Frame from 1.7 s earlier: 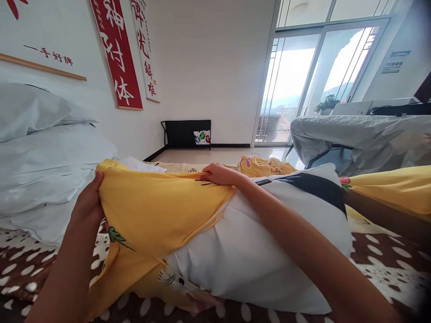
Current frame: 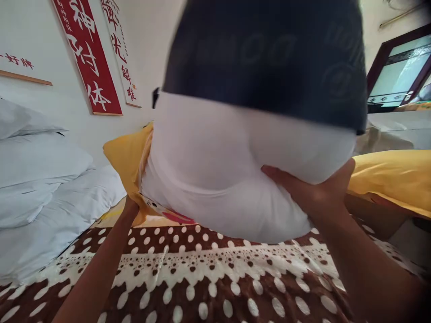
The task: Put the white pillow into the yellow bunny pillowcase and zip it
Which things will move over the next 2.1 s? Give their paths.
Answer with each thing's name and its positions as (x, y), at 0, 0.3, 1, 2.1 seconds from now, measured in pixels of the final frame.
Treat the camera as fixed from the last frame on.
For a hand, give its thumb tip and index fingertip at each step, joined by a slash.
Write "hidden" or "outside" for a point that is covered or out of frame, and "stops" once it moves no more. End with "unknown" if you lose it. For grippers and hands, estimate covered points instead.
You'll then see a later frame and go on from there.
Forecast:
white pillow with navy band: (242, 153) (158, 219) (188, 232) (195, 240)
yellow bunny pillowcase: hidden hidden (187, 180) (177, 190)
right hand: (258, 164)/(254, 162) (194, 228)/(177, 226) (207, 217)/(201, 205) (209, 193)/(209, 182)

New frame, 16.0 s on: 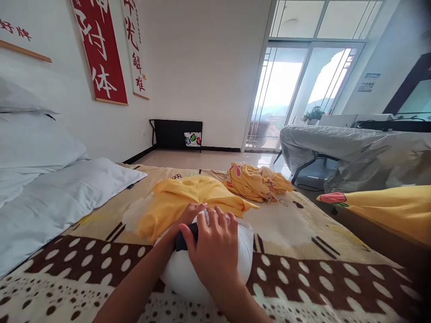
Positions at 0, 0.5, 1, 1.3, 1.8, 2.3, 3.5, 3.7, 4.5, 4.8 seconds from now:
white pillow with navy band: (199, 265) (198, 272) (201, 267) (200, 268) (196, 252) (194, 257) (197, 270) (198, 273) (204, 246) (209, 251)
right hand: (185, 225)/(197, 214) (195, 235)/(200, 231) (198, 236)/(203, 245) (198, 233)/(204, 242) (185, 215)/(191, 220) (185, 226)/(188, 228) (197, 259)/(177, 245) (196, 264)/(175, 254) (203, 215)/(196, 214) (213, 217)/(207, 214)

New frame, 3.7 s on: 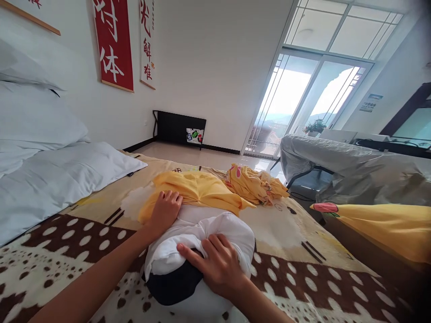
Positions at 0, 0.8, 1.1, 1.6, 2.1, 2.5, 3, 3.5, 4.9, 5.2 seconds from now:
white pillow with navy band: (199, 260) (202, 237) (207, 242) (207, 244) (210, 249) (213, 240) (220, 237) (230, 239) (247, 232) (250, 233)
yellow bunny pillowcase: (192, 190) (193, 185) (193, 186) (192, 187) (191, 192) (198, 190) (196, 186) (192, 185) (215, 175) (218, 174)
left hand: (177, 201)/(179, 202) (184, 197)/(183, 199) (191, 206)/(189, 210) (194, 216)/(193, 211) (184, 220)/(187, 218) (192, 214)/(193, 213) (169, 219)/(171, 219) (184, 208)/(187, 207) (211, 201)/(212, 192) (212, 198)/(215, 198)
right hand: (197, 252)/(178, 241) (204, 209)/(197, 208) (213, 211)/(207, 208) (208, 210)/(210, 204) (188, 260)/(195, 222) (198, 228)/(205, 208) (212, 222)/(218, 199) (217, 227)/(199, 216) (232, 211)/(240, 195) (233, 213)/(242, 195)

